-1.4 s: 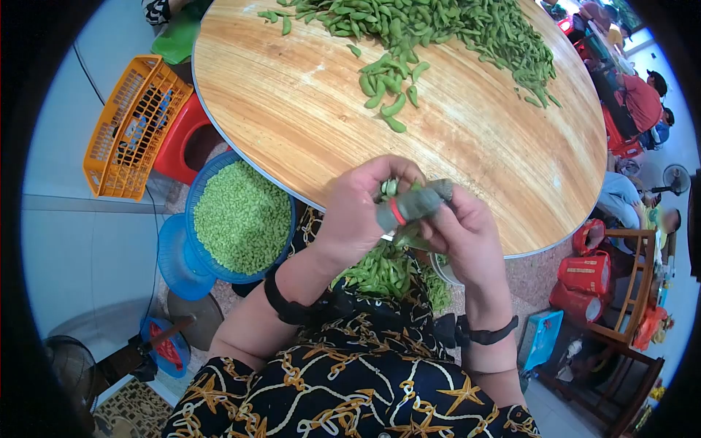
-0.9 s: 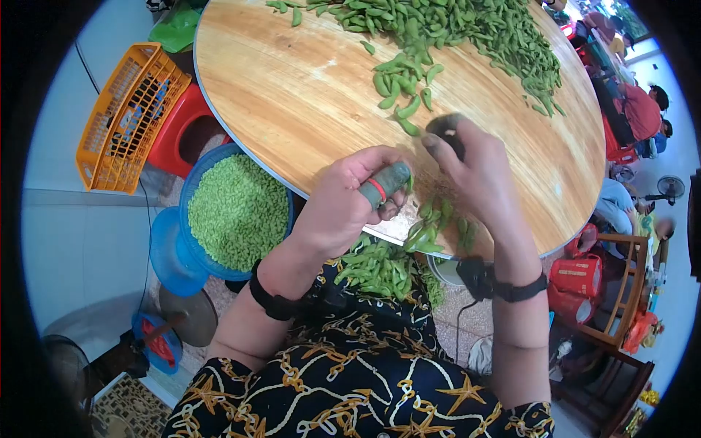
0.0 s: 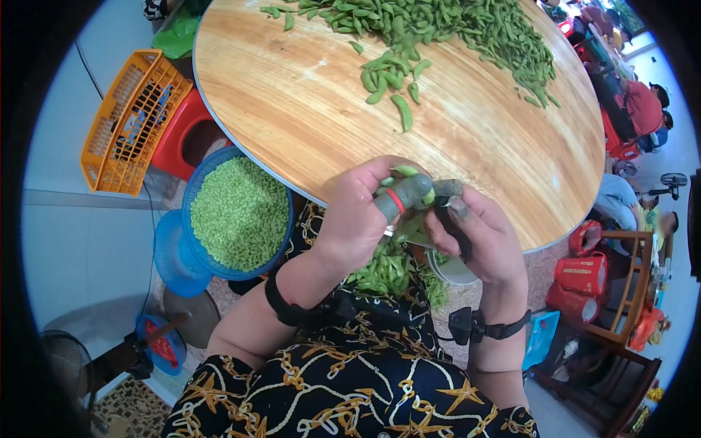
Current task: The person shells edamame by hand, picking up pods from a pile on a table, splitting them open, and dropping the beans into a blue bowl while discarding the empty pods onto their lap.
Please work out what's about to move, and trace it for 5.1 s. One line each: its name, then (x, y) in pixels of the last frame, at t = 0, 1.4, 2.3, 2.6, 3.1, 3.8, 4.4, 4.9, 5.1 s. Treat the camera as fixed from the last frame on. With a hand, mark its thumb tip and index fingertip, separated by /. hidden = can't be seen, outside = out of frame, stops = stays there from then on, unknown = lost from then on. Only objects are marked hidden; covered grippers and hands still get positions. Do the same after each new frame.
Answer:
handful of shelled beans: (387, 183) (405, 205) (384, 171) (389, 186) (384, 181) (356, 161) (378, 178) (399, 191) (398, 183)
long green edamame pod: (403, 112) (403, 112) (403, 112) (403, 112) (403, 112) (393, 136) (412, 171) (413, 179) (421, 174)
green edamame pod: hidden hidden (426, 193) (434, 211) (419, 207) hidden hidden hidden hidden
small dark blade tool: (453, 230) hidden (451, 219) (456, 233) hidden hidden (430, 205) hidden hidden
left hand: (420, 189)/(425, 180) (430, 218)/(426, 210) (420, 179)/(424, 170) (429, 194)/(429, 189) (415, 191)/(415, 178) (386, 162)/(384, 139) (411, 182)/(413, 173) (436, 191)/(432, 185) (431, 187)/(424, 169)
right hand: (454, 197)/(435, 215) (443, 194)/(445, 186) (451, 188)/(431, 207) (448, 198)/(434, 210) (433, 192)/(425, 207) (409, 153)/(410, 150) (435, 197)/(429, 222) (434, 206)/(433, 219) (442, 196)/(440, 206)

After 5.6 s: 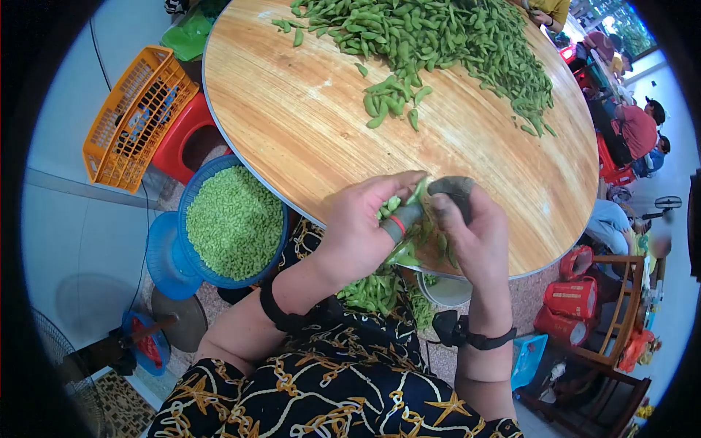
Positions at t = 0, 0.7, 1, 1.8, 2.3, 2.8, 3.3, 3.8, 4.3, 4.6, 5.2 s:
handful of shelled beans: (388, 207) (387, 204) (387, 203) (371, 180) (371, 194) (371, 208) (387, 222) (397, 232) (393, 217) (390, 208) (385, 190)
green edamame pod: hidden (424, 233) (413, 200) hidden hidden hidden hidden hidden hidden hidden hidden
split edamame pod: hidden hidden hidden (442, 210) (435, 232) (402, 192) (409, 212) (422, 231) (441, 273) (448, 229) hidden
short green edamame pod: hidden hidden hidden hidden hidden hidden (477, 145) (477, 145) (467, 149) (454, 189) (417, 211)
small dark blade tool: hidden (449, 251) hidden hidden hidden hidden hidden hidden hidden hidden (438, 240)
left hand: (411, 209)/(418, 175) (420, 218)/(431, 199) (421, 212)/(412, 191) (396, 196)/(406, 192) (402, 235)/(426, 237) (413, 221)/(413, 213) (418, 237)/(416, 217) (413, 263)/(417, 249) (419, 287)/(432, 275) (421, 235)/(436, 212) (419, 194)/(422, 197)
right hand: (442, 197)/(439, 195) (437, 198)/(429, 195) (431, 190)/(423, 195) (462, 182)/(456, 189) (454, 187)/(441, 193) (399, 109)/(394, 90) (420, 215)/(422, 207) (430, 245)/(429, 240) (474, 154)/(483, 152) (464, 205)/(455, 199) (437, 218)/(422, 234)

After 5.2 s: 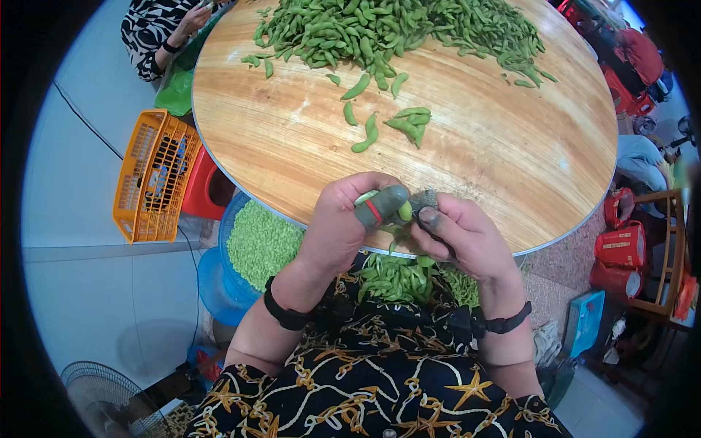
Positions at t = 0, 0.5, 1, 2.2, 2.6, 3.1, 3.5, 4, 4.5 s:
handful of shelled beans: (365, 198) (382, 193) (381, 187) (399, 207) (380, 198) (370, 201) (366, 199) (377, 199) (368, 198)
short green edamame pod: (404, 208) (414, 212) (408, 182) (415, 207) hidden hidden hidden hidden hidden
green edamame pod: hidden hidden hidden hidden hidden (403, 211) (402, 206) (413, 213) (392, 184)
left hand: (397, 194)/(407, 194) (421, 205)/(419, 197) (405, 197)/(412, 174) (395, 217)/(407, 196) (410, 199)/(419, 189) (397, 198)/(398, 198) (396, 198)/(393, 193) (403, 216)/(406, 199) (401, 207)/(398, 186)
right hand: (425, 211)/(414, 230) (425, 215)/(416, 222) (427, 193)/(424, 205) (421, 189)/(419, 190) (434, 185)/(424, 183) (422, 211)/(414, 232) (421, 207)/(413, 229) (426, 204)/(414, 221) (420, 197)/(422, 196)

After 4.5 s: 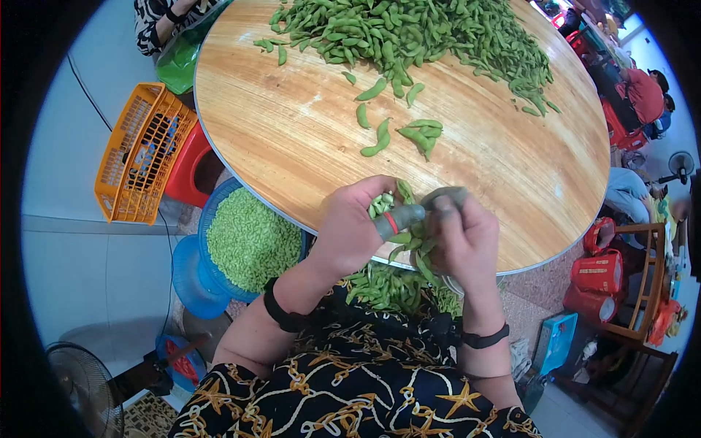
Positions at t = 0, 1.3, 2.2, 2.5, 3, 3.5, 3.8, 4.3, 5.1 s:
handful of shelled beans: (380, 205) (235, 221) hidden hidden hidden hidden hidden hidden hidden
green edamame pod: (414, 136) (411, 135) (416, 197) (422, 213) (419, 196) (429, 199) (422, 219) (419, 220) hidden
short green edamame pod: hidden hidden (434, 157) (434, 157) (434, 157) (434, 157) (434, 157) (434, 157) (435, 173)
small dark blade tool: hidden hidden (447, 240) (447, 251) hidden hidden hidden (435, 252) hidden
left hand: (413, 218)/(412, 197) (241, 218)/(241, 205) (410, 203)/(417, 196) (423, 212)/(429, 216) (424, 215)/(428, 203) (415, 210)/(425, 158) (400, 226)/(439, 180) (399, 225)/(420, 197) (410, 215)/(415, 197)
right hand: (430, 210)/(432, 208) (430, 150)/(436, 137) (440, 214)/(425, 226) (438, 221)/(428, 238) (436, 215)/(435, 213) (446, 185)/(441, 183) (432, 193)/(430, 190) (435, 195)/(430, 186) (439, 177)/(452, 175)

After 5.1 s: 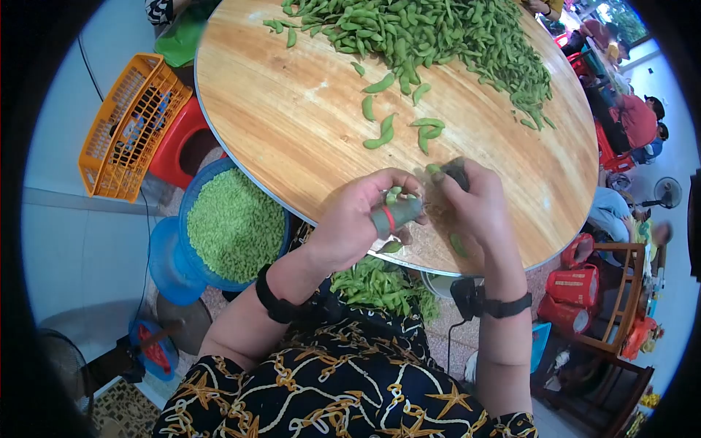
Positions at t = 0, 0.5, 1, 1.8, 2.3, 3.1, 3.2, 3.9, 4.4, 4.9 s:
handful of shelled beans: (392, 195) (403, 194) hidden hidden (382, 187) hidden hidden (394, 210) (405, 218) (399, 212)
short green edamame pod: (435, 172) (438, 209) (431, 201) (412, 212) (413, 190) hidden hidden hidden hidden hidden
green edamame pod: (423, 140) (423, 140) (423, 140) (423, 140) (423, 140) (449, 175) (440, 205) (434, 213) (430, 219) (419, 206)
small dark blade tool: hidden hidden (455, 241) (431, 250) (437, 228) hidden hidden (442, 246) (453, 208) (461, 177)
left hand: (414, 210)/(419, 193) (427, 199)/(435, 188) (424, 194)/(433, 189) (408, 195)/(411, 195) (406, 197)/(414, 184) (424, 200)/(431, 175) (425, 199)/(435, 182) (434, 212)/(422, 211) (444, 233)/(433, 221) (401, 214)/(423, 197)
right hand: (439, 177)/(451, 176) (448, 203)/(440, 211) (453, 204)/(442, 213) (430, 214)/(415, 224) (432, 192)/(419, 197) (458, 187)/(454, 190) (446, 213)/(442, 212) (444, 231)/(433, 246) (440, 229)/(427, 235) (455, 171)/(459, 158)

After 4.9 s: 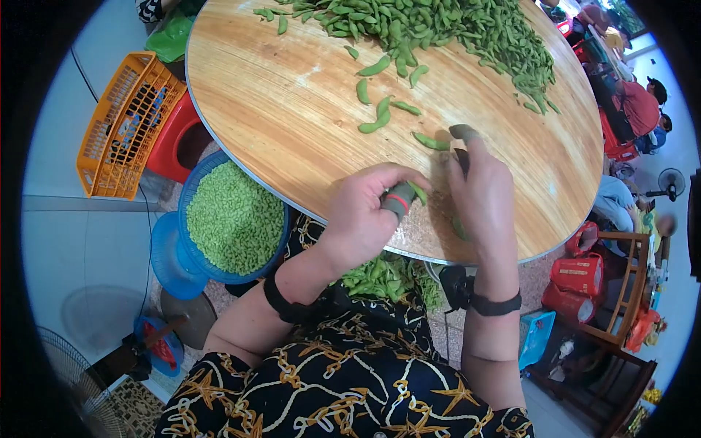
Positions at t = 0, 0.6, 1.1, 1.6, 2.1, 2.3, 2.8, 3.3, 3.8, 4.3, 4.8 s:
handful of shelled beans: (396, 199) (388, 192) (392, 194) (395, 196) (390, 189) (369, 172) (378, 179) (388, 188) (399, 204) (372, 182) (353, 171)
green edamame pod: (432, 142) (430, 189) (436, 206) (433, 189) (428, 180) (410, 177) hidden hidden hidden hidden hidden
green edamame pod: (406, 107) (406, 107) (406, 107) (406, 107) (406, 107) (406, 107) (422, 142) (420, 182) (421, 193) (415, 180) (394, 170)
small dark blade tool: (462, 161) (460, 205) (455, 250) hidden hidden hidden hidden (455, 242) hidden hidden hidden
left hand: (399, 201)/(422, 182) (426, 198)/(422, 188) (441, 217)/(442, 211) (445, 218)/(420, 185) (425, 194)/(429, 172) (393, 179)/(400, 166) (399, 198)/(412, 181) (422, 195)/(424, 186) (441, 221)/(434, 212) (407, 185)/(407, 166) (388, 180)/(391, 159)
right hand: (456, 154)/(460, 141) (442, 214)/(432, 224) (452, 217)/(441, 232) (450, 216)/(450, 211) (453, 196)/(441, 203) (452, 155)/(455, 147) (437, 151)/(436, 155) (454, 208)/(434, 227) (439, 215)/(426, 221) (424, 201)/(417, 203) (404, 182)/(408, 180)

